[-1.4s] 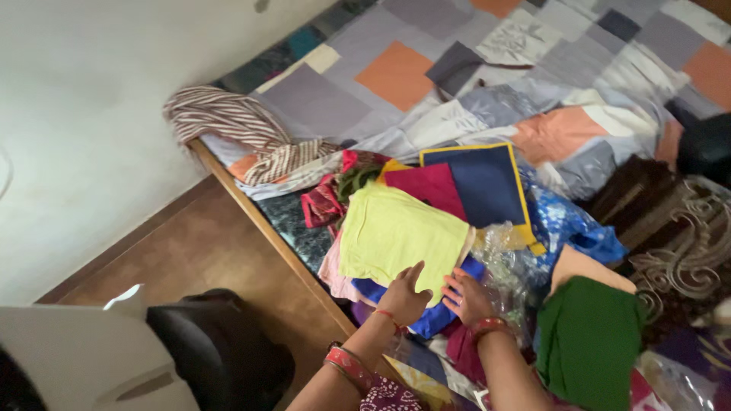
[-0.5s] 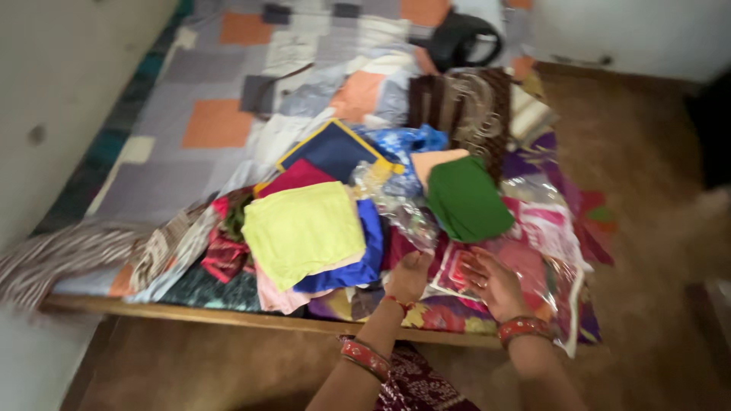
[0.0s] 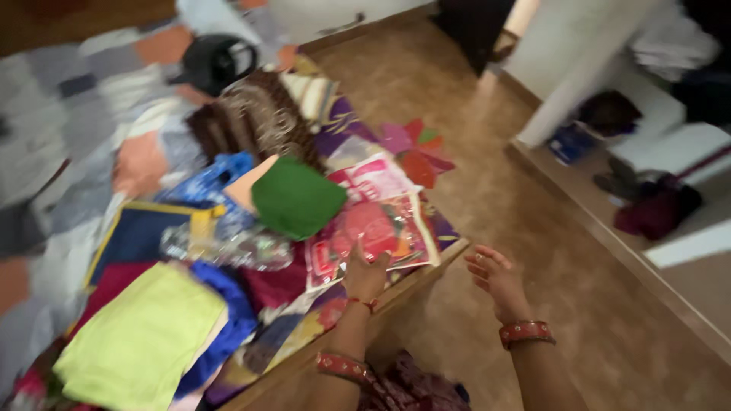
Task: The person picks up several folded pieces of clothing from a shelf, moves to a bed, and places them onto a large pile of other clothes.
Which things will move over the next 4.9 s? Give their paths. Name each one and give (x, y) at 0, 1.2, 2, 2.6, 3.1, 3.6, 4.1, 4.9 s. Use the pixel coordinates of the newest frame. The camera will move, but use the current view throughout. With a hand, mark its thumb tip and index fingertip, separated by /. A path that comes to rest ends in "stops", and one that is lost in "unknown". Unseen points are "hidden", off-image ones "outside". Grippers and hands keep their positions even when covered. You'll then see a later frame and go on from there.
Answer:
left hand: (387, 253)/(358, 236) outside/(709, 208) outside outside outside outside outside outside
right hand: (482, 256)/(476, 249) outside outside outside outside outside outside outside

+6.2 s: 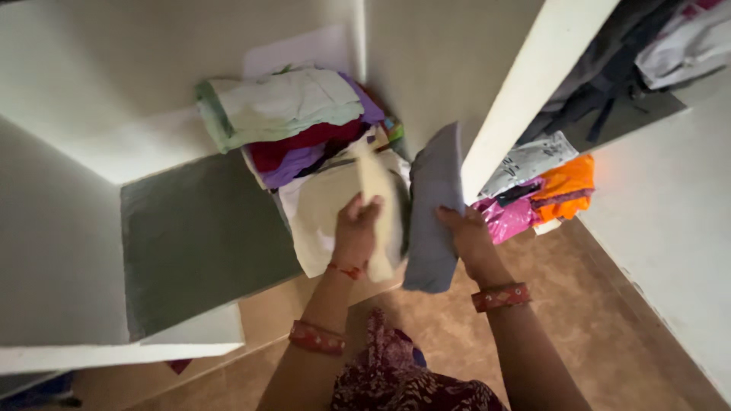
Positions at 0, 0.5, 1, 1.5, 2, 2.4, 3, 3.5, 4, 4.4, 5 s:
folded blue-grey garment: (435, 208) (429, 257) outside outside outside outside hidden hidden hidden hidden hidden
folded pale yellow garment: (378, 205) (363, 256) (273, 345) outside outside outside hidden hidden hidden hidden hidden
left hand: (377, 202)/(382, 202) (374, 268)/(359, 225) (224, 379)/(224, 337) outside outside unknown
right hand: (441, 209)/(432, 210) (378, 267)/(370, 250) (293, 335)/(280, 321) outside outside outside unknown

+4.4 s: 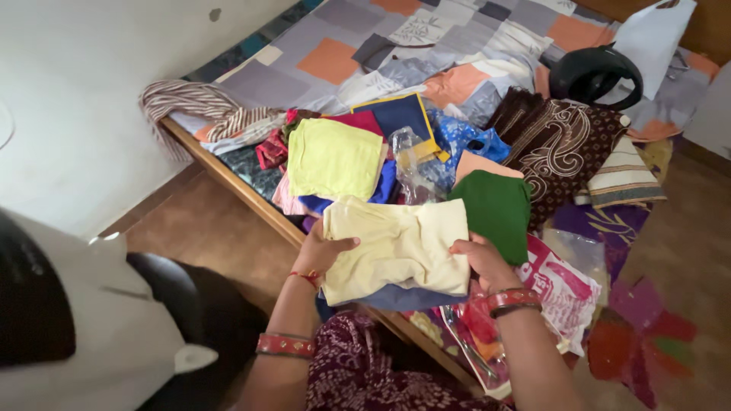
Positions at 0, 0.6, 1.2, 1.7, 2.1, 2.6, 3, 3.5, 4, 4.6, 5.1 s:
folded blue-grey garment: (397, 298) (362, 220) hidden hidden hidden hidden hidden hidden hidden hidden hidden
folded pale yellow garment: (395, 245) (364, 172) (349, 162) (349, 162) (349, 162) hidden hidden hidden hidden hidden hidden
left hand: (357, 241)/(350, 214) (340, 180)/(319, 157) (388, 208)/(386, 200) (445, 252)/(448, 246) (481, 353)/(489, 331) outside outside outside outside unknown
right hand: (452, 248)/(447, 231) (413, 193)/(414, 182) (422, 236)/(434, 233) (475, 317)/(493, 320) outside outside outside outside unknown

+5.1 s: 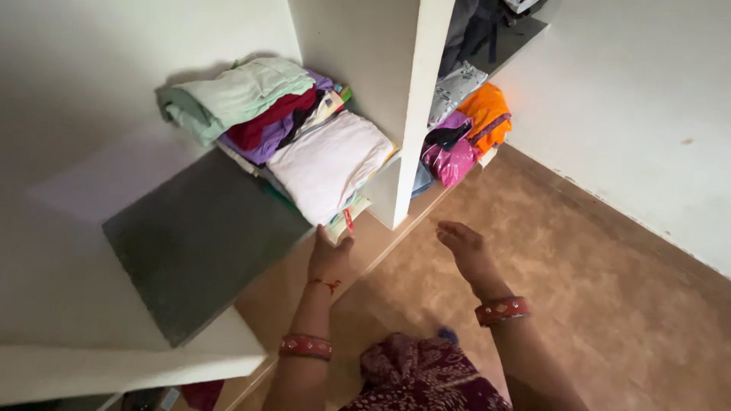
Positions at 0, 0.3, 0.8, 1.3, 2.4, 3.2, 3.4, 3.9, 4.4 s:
white garment: (331, 162) (331, 162) (357, 191) (405, 171) (448, 183) (443, 185) (427, 185) (407, 191) (380, 219)
left hand: (351, 239)/(321, 224) (336, 229)/(307, 218) (326, 213)/(312, 212) (398, 197)/(389, 185) (450, 193)/(388, 178) (332, 218)/(329, 213) (310, 234)/(290, 215) (279, 227)/(257, 210) (298, 193)/(280, 180)
right hand: (442, 234)/(440, 225) (440, 223)/(438, 215) (432, 215)/(431, 210) (444, 187)/(437, 188) (434, 180)/(419, 163) (501, 139)/(492, 123) (511, 135)/(505, 118) (524, 136)/(521, 116) (498, 157)/(503, 138)

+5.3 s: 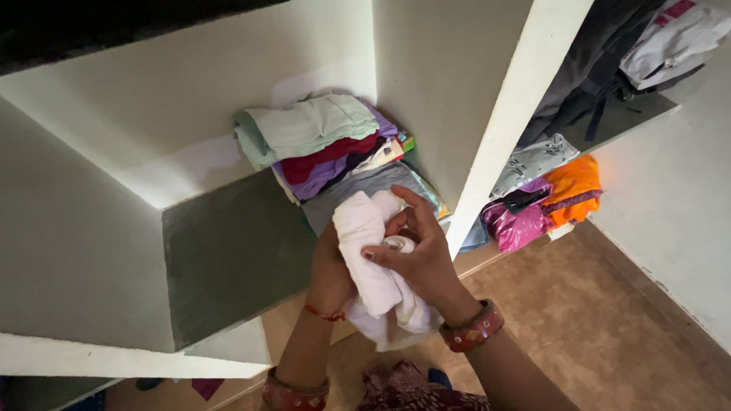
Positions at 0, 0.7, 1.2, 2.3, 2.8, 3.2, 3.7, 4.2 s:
white garment: (377, 263) (386, 254) (379, 253) (403, 253) (372, 281) (407, 258) (414, 256) (409, 206)
left hand: (372, 237)/(369, 218) (369, 213)/(367, 235) (317, 204)/(336, 197) (371, 210)/(374, 200) (397, 225)/(406, 223) (369, 246)/(370, 249) (369, 211)/(376, 220) (423, 219)/(399, 184)
right hand: (368, 256)/(393, 194) (370, 279)/(392, 225) (420, 283)/(422, 275) (431, 220)/(414, 219) (402, 254)/(406, 198) (441, 206)/(438, 208) (444, 201)/(443, 196) (465, 201)/(415, 213)

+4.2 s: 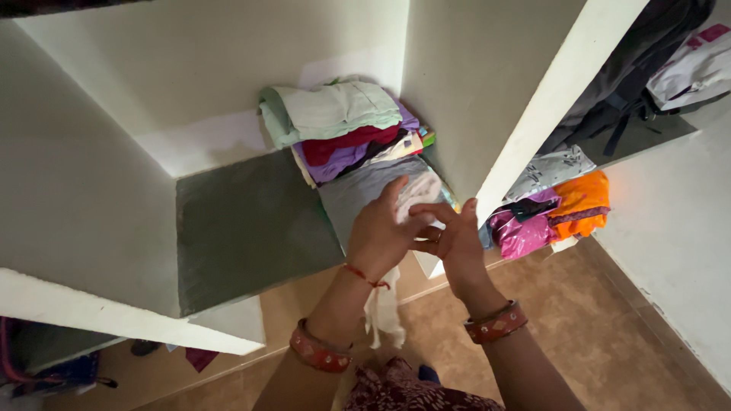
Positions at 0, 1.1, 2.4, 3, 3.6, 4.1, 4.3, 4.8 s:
white garment: (411, 205) (432, 307) (435, 248) (259, 346) outside hidden hidden hidden
folded grey and mint clothes: (360, 196) (360, 196) (323, 236) outside hidden hidden hidden hidden
left hand: (425, 219)/(401, 182) (417, 270)/(419, 258) (294, 242)/(290, 228) outside outside unknown
right hand: (469, 203)/(417, 213) (437, 271)/(451, 218) (453, 232)/(452, 223) (249, 374)/(232, 372) outside unknown

